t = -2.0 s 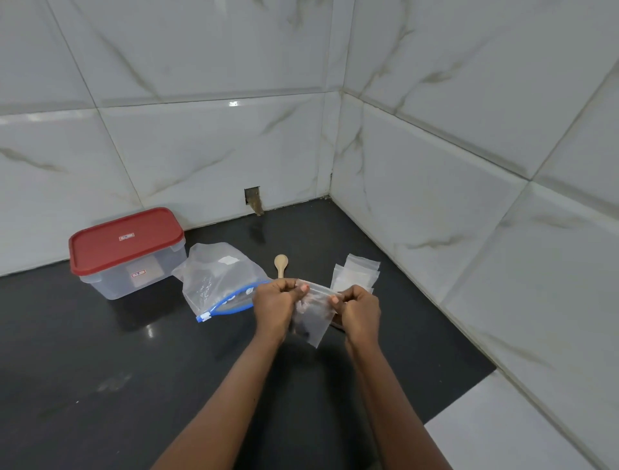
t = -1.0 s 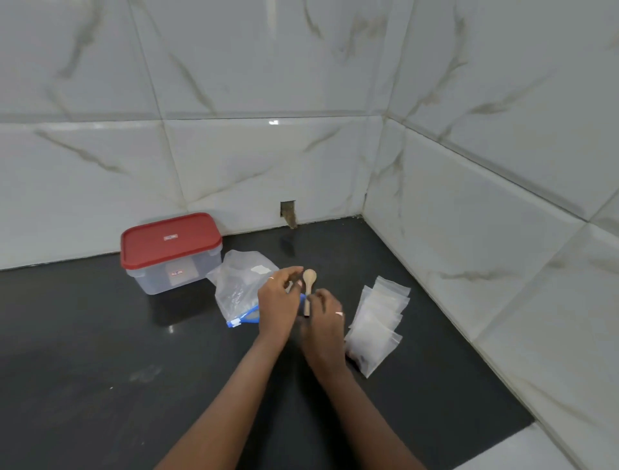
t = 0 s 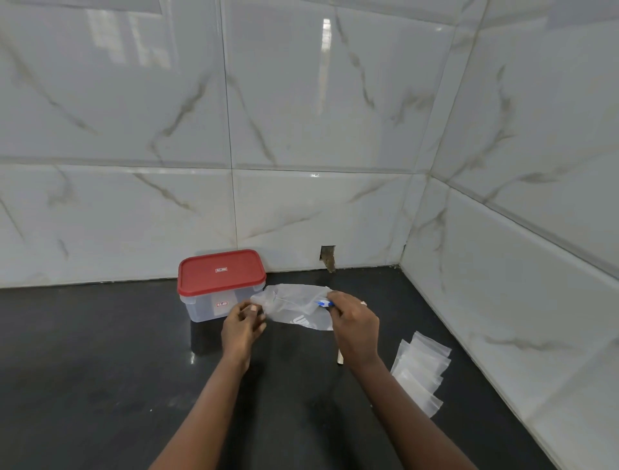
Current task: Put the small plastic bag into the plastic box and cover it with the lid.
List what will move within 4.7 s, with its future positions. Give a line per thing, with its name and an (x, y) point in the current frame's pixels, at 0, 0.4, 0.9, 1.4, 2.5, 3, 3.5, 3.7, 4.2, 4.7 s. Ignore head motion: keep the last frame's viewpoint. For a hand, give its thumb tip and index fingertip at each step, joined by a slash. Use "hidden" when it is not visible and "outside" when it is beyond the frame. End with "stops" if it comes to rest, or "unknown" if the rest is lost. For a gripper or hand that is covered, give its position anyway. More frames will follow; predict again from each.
large clear bag with blue zipper: (295, 305) (300, 321) (307, 319) (303, 319) (324, 294) (316, 325) (317, 351) (316, 353) (307, 350) (304, 349)
left hand: (255, 309)/(255, 302) (248, 295)/(255, 299) (251, 273)/(255, 290) (254, 280)/(263, 288) (282, 327)/(280, 319) (266, 325)/(276, 330) (287, 362)/(282, 377) (299, 383)/(292, 394) (280, 399)/(283, 391) (284, 386)/(290, 377)
right hand: (327, 307)/(326, 301) (339, 294)/(337, 294) (359, 271)/(351, 278) (347, 307)/(348, 303) (370, 265)/(375, 270) (334, 266)/(341, 269) (355, 331)/(362, 341) (352, 369)/(362, 377) (348, 372)/(347, 370) (332, 377)/(331, 369)

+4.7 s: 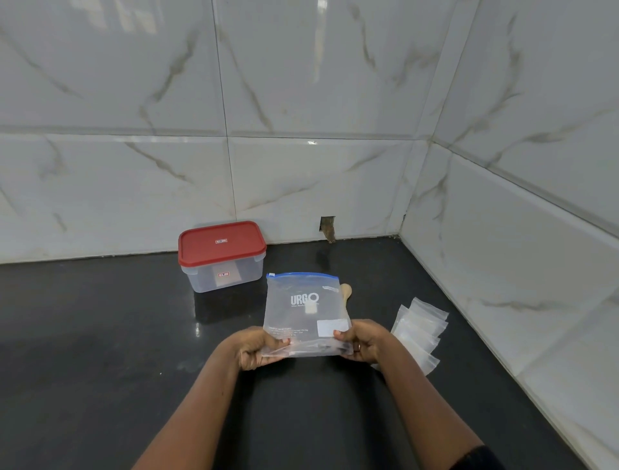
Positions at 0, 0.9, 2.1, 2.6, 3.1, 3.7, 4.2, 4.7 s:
large clear bag with blue zipper: (306, 315) (306, 313) (303, 276) (301, 275) (295, 259) (318, 236) (337, 200) (333, 211)
left hand: (287, 349)/(292, 341) (284, 291)/(289, 290) (259, 224)/(264, 223) (274, 228)/(276, 222) (246, 216)/(252, 209) (266, 215)/(268, 208) (299, 184)/(300, 183) (288, 186)/(279, 182)
right hand: (334, 341)/(333, 333) (326, 297)/(327, 290) (347, 230)/(355, 219) (285, 218)/(278, 221) (335, 214)/(333, 223) (346, 225)/(353, 211) (353, 219)/(354, 218) (348, 222)/(361, 210)

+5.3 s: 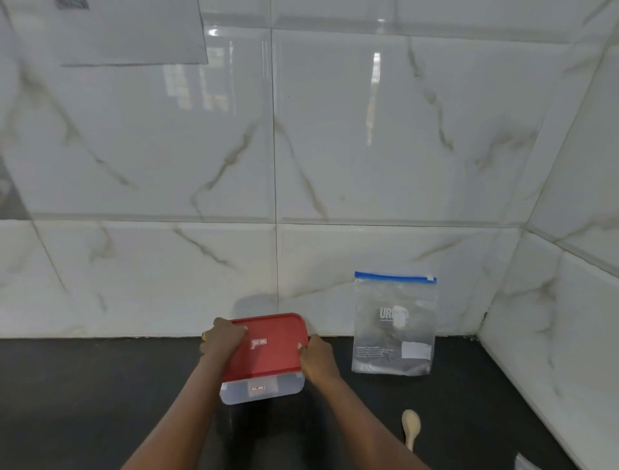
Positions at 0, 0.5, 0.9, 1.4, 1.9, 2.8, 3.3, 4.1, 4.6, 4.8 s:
clear plastic box: (262, 386) (303, 468) outside outside outside outside stops
red plastic lid: (263, 345) (306, 413) outside outside outside (328, 404) (286, 404) (306, 468) stops
left hand: (245, 328)/(223, 330) (280, 381)/(270, 380) (275, 407)/(293, 437) outside/(283, 448) outside/(288, 457) (274, 378)/(288, 390) (257, 380)/(249, 381) (399, 405)/(405, 382) outside outside
right hand: (303, 338)/(301, 346) (368, 407)/(367, 428) outside outside outside (413, 344)/(402, 341) (344, 420)/(344, 418) outside outside outside

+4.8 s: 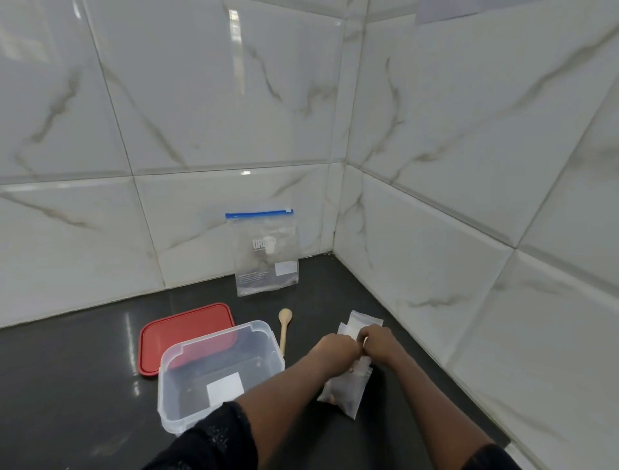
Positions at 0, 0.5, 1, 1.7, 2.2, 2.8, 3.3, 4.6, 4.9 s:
small clear bag with contents: (345, 388) (303, 325) (205, 368) (206, 366) (206, 366) (206, 366) (206, 366) hidden hidden
small clear bag with contents: (362, 366) (322, 309) (247, 345) (245, 360) (245, 360) (245, 360) (245, 360) hidden hidden
small clear bag with contents: hidden (344, 367) (344, 367) (344, 367) (353, 354) (329, 328) (237, 321) (203, 378) (203, 378)
small clear bag with contents: hidden hidden (365, 333) (365, 333) (366, 343) (361, 331) (270, 298) (246, 358) (246, 358)
small clear bag with contents: (366, 321) (366, 321) (366, 321) (366, 321) (366, 321) (366, 321) (366, 321) (366, 321) (358, 331)
left hand: (347, 360)/(349, 351) (299, 309)/(300, 308) (199, 348)/(198, 343) (277, 294)/(281, 293) (355, 331)/(357, 323) (324, 311)/(322, 309) (235, 287)/(239, 286) (334, 314)/(331, 305) (351, 319)/(345, 307)
right hand: (368, 347)/(359, 348) (328, 295)/(319, 295) (245, 319)/(235, 319) (299, 296)/(290, 295) (365, 322)/(363, 324) (354, 308)/(345, 312) (270, 275)/(260, 275) (355, 317)/(357, 315) (365, 321)/(370, 316)

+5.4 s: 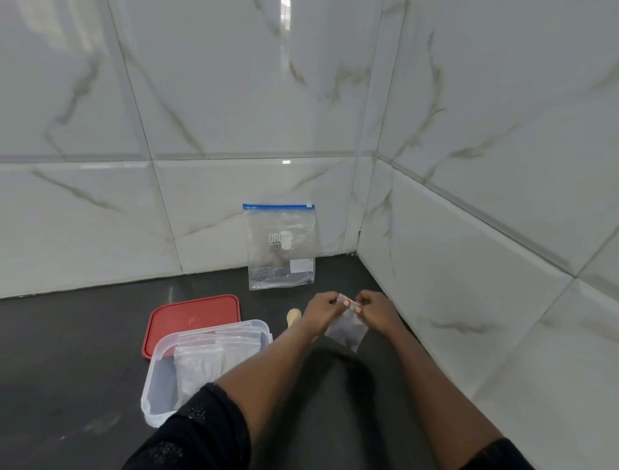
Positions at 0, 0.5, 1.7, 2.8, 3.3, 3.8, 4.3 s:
clear plastic box: (203, 368) (203, 368) (203, 368) (203, 368) (209, 419) (215, 416) (209, 407)
red plastic lid: (192, 321) (192, 321) (190, 321) (217, 357) (222, 358) (225, 359) (215, 353)
small clear bag with contents: (346, 327) (243, 321) (226, 380) hidden hidden hidden hidden
left hand: (345, 302)/(347, 309) (247, 288)/(246, 294) (156, 321)/(156, 324) (158, 336)/(157, 346) (157, 345)/(163, 347) (158, 333)/(165, 352) (152, 327)/(155, 345)
right hand: (359, 307)/(357, 309) (264, 291)/(261, 290) (216, 317)/(228, 314) (267, 313)/(262, 326) (268, 315)/(272, 322) (260, 313)/(270, 322) (266, 320)/(267, 344)

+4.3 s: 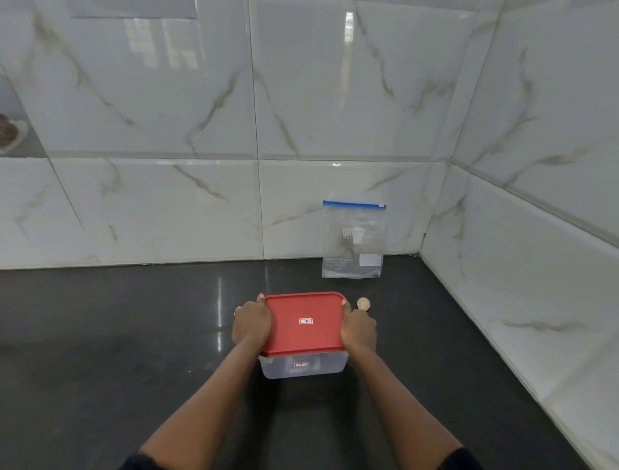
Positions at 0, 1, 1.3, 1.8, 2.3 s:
clear plastic box: (304, 363) (272, 289) (270, 280) stops
red plastic lid: (305, 323) (263, 259) (262, 251) stops
small wooden spoon: (364, 305) (362, 306) (360, 292) (309, 283) (307, 276)
left hand: (257, 295)/(254, 311) (275, 278)/(275, 254) (272, 270)/(272, 245) stops
right hand: (349, 300)/(346, 322) (363, 319)/(363, 317) (361, 306)/(358, 306) (304, 287)/(312, 284) (310, 277)/(314, 276)

